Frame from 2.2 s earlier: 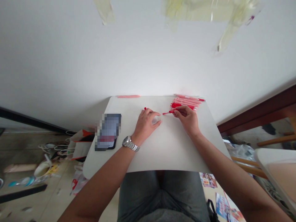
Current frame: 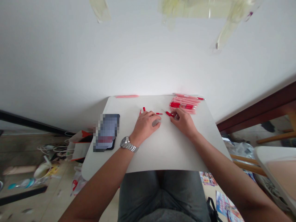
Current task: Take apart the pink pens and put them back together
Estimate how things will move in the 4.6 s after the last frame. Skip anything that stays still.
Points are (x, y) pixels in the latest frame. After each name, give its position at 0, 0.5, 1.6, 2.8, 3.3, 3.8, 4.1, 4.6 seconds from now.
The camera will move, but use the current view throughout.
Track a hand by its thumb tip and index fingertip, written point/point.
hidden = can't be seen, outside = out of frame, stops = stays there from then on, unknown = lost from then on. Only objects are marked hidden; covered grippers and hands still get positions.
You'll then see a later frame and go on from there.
left hand: (159, 123)/(161, 120) (156, 121)/(160, 118) (146, 109)/(145, 111) (144, 108)/(144, 111) (151, 110)/(150, 112) (159, 114)/(159, 112) (161, 116)/(162, 114) (157, 114)/(159, 111)
right hand: (172, 117)/(172, 116) (170, 117)/(170, 114) (174, 108)/(177, 113) (170, 115)/(172, 116) (168, 116)/(169, 116) (167, 118)/(167, 117) (166, 120)/(164, 116) (167, 119)/(161, 114)

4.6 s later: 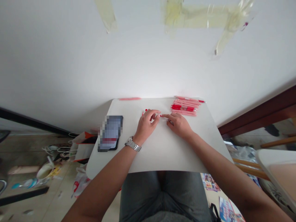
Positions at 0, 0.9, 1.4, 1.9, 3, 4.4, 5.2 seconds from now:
right hand: (168, 121)/(163, 116) (168, 121)/(167, 121) (167, 120)/(168, 121) (166, 120)/(167, 119) (169, 119)/(164, 115) (167, 120)/(165, 117) (171, 115)/(169, 113)

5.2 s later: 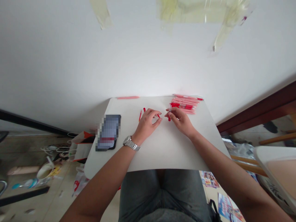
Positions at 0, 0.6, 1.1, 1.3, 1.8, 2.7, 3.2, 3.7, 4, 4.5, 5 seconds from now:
small red pen plunger: (159, 116) (159, 117) (159, 117) (159, 118) (159, 118) (161, 117) (156, 111) (156, 110) (157, 111) (159, 112) (160, 114)
left hand: (160, 119)/(162, 115) (160, 120)/(162, 114) (160, 120)/(162, 116) (159, 120)/(163, 116) (159, 120)/(161, 117) (160, 117)/(162, 118) (157, 111)/(155, 113) (155, 109)/(154, 108) (155, 109)/(153, 109) (158, 112)/(157, 112) (160, 114)/(159, 112)
right hand: (169, 113)/(167, 112) (169, 113)/(167, 112) (169, 113)/(167, 112) (169, 113)/(167, 112) (169, 113)/(167, 112) (168, 114)/(167, 113) (167, 116)/(165, 114) (166, 118)/(165, 115) (166, 119)/(164, 117) stops

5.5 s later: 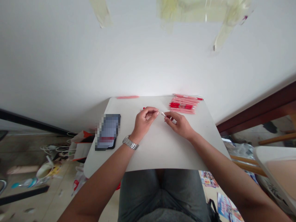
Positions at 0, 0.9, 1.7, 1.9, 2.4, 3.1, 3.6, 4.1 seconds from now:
red ink refill: hidden hidden hidden hidden (141, 113) (138, 105) (150, 108) (152, 110)
left hand: (159, 113)/(159, 112) (149, 107)/(147, 106) (149, 113)/(151, 112) (144, 112)/(145, 111) (141, 114)/(139, 114) (137, 107)/(137, 108) (152, 108)/(150, 109) (152, 109)/(152, 109)
right hand: (165, 119)/(163, 117) (169, 114)/(167, 111) (169, 114)/(166, 112) (169, 114)/(167, 112) (168, 115)/(167, 113) (168, 115)/(167, 113) (168, 115)/(166, 114) (166, 117)/(165, 116)

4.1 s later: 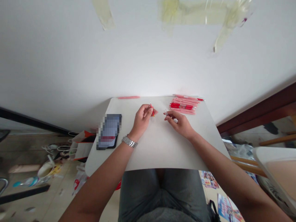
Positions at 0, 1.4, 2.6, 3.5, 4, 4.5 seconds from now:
red ink refill: (152, 110) (153, 109) (157, 112) (163, 108) stops
left hand: (153, 109)/(153, 109) (148, 106)/(147, 107) (159, 113)/(158, 113) (155, 116)/(158, 111) (152, 120)/(158, 110) (152, 121)/(159, 110)

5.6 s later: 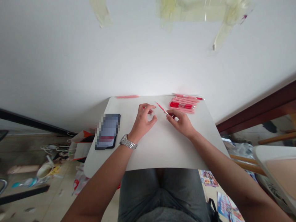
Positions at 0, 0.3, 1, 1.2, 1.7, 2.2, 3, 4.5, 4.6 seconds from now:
red ink refill: (161, 108) (161, 109) (159, 113) (158, 114) (158, 115) (158, 115) (159, 114) (161, 114) (162, 114)
clear lower pen barrel: (150, 110) (149, 109) (143, 106) (143, 107) (144, 107) (145, 107) (152, 111) (157, 112) (158, 112)
left hand: (155, 116)/(157, 108) (153, 113)/(154, 107) (145, 105)/(140, 102) (144, 105)/(140, 103) (146, 105)/(142, 103) (147, 106)/(143, 104) (155, 111)/(150, 107) (156, 111)/(157, 110) (157, 112)/(158, 110)

